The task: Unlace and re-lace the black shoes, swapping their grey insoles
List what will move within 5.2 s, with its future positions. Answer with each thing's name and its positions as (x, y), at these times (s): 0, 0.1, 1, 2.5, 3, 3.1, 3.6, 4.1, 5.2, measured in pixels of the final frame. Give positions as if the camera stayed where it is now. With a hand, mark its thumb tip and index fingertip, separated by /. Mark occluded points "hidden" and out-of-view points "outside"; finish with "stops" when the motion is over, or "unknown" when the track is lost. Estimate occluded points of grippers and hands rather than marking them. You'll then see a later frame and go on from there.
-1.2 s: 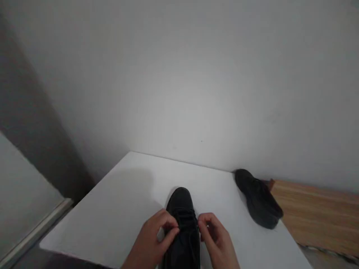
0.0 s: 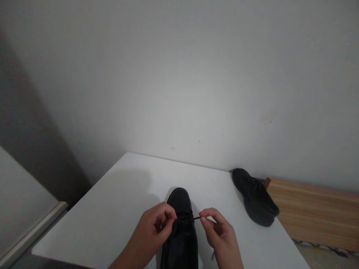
left hand: (175, 218)/(175, 223) (174, 218)/(177, 223) (171, 221)/(173, 226) (154, 214)/(166, 205) (166, 209)/(164, 217) (165, 207)/(164, 213) (165, 208)/(163, 215) (158, 206)/(160, 232) (172, 212)/(173, 217)
right hand: (201, 215)/(199, 218) (201, 215)/(199, 218) (194, 218)/(194, 224) (205, 214)/(208, 210) (210, 211)/(209, 209) (209, 209)/(207, 208) (216, 210)/(210, 211) (225, 221)/(220, 235) (195, 211)/(195, 217)

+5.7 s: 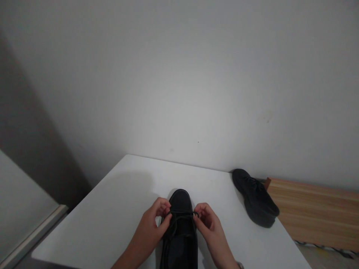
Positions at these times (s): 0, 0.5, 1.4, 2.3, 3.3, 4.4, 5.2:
black shoelace: (182, 214) (183, 212) (181, 211) (183, 213) (181, 213) (188, 221) hidden
left hand: (171, 214)/(171, 211) (172, 211)/(168, 218) (170, 207)/(167, 215) (169, 205)/(167, 212) (158, 210)/(149, 218) (175, 239)/(180, 212) (175, 237)/(179, 211)
right hand: (193, 213)/(195, 213) (196, 210)/(198, 211) (201, 208)/(198, 212) (204, 204)/(203, 206) (222, 210)/(222, 213) (196, 214)/(195, 218) unknown

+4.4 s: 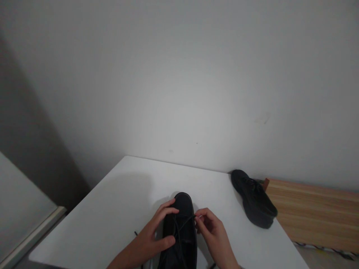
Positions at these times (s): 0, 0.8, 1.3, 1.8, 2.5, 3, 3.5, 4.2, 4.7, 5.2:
black shoelace: (187, 223) hidden hidden (255, 240) (205, 230) (219, 228) (150, 231) (99, 220) (95, 223) (95, 223)
left hand: (174, 240)/(179, 213) (174, 239)/(178, 213) (174, 239)/(178, 213) (175, 238)/(178, 213) (174, 239)/(178, 212) (180, 237)/(183, 215) (140, 218)/(148, 225) (91, 225)/(98, 210) (149, 236)/(153, 213) (179, 225)/(184, 217)

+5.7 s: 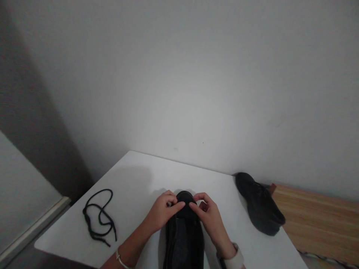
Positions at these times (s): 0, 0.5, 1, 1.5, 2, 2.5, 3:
black shoe: (185, 232) (181, 224) (181, 233) (182, 235) (182, 235) (177, 229) (181, 236)
left hand: (184, 202)/(177, 212) (183, 199)/(177, 210) (181, 199)/(177, 210) (181, 200)/(177, 210) (181, 199)/(177, 210) (181, 199)/(177, 209) (180, 201)/(178, 202)
right hand: (190, 201)/(193, 200) (181, 260)/outside outside (181, 266)/outside (181, 264)/outside (186, 256)/(176, 244) (202, 227)/(198, 232)

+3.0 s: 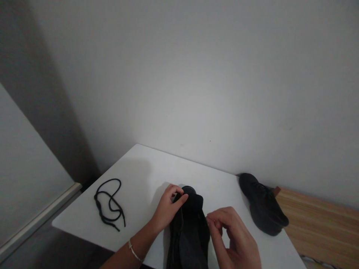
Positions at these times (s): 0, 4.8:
black shoe: (189, 228) (142, 161)
left hand: (186, 195)/(184, 197) (138, 173)/(132, 161)
right hand: (212, 220)/(207, 225) (252, 244)/(253, 230)

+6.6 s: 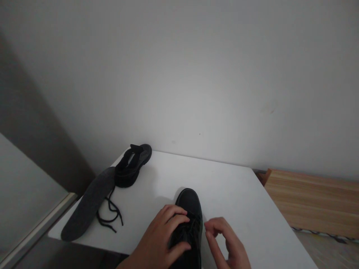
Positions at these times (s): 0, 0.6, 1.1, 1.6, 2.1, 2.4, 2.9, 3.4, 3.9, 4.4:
left hand: (185, 245)/(191, 224) (183, 222)/(187, 227) (168, 215)/(174, 221) (178, 230)/(178, 232) (174, 227)/(176, 230) (177, 227)/(178, 230) (175, 230)/(176, 232) (176, 218)/(173, 221) (179, 215)/(174, 220) (174, 212)/(172, 226)
right hand: (208, 229)/(203, 225) (199, 220)/(198, 227) (204, 228)/(202, 233) (201, 234)/(199, 240) (200, 231)/(199, 239) (203, 227)/(200, 235) (203, 230)/(201, 231) (206, 228)/(205, 226) (207, 227)/(207, 229) (211, 231)/(209, 254)

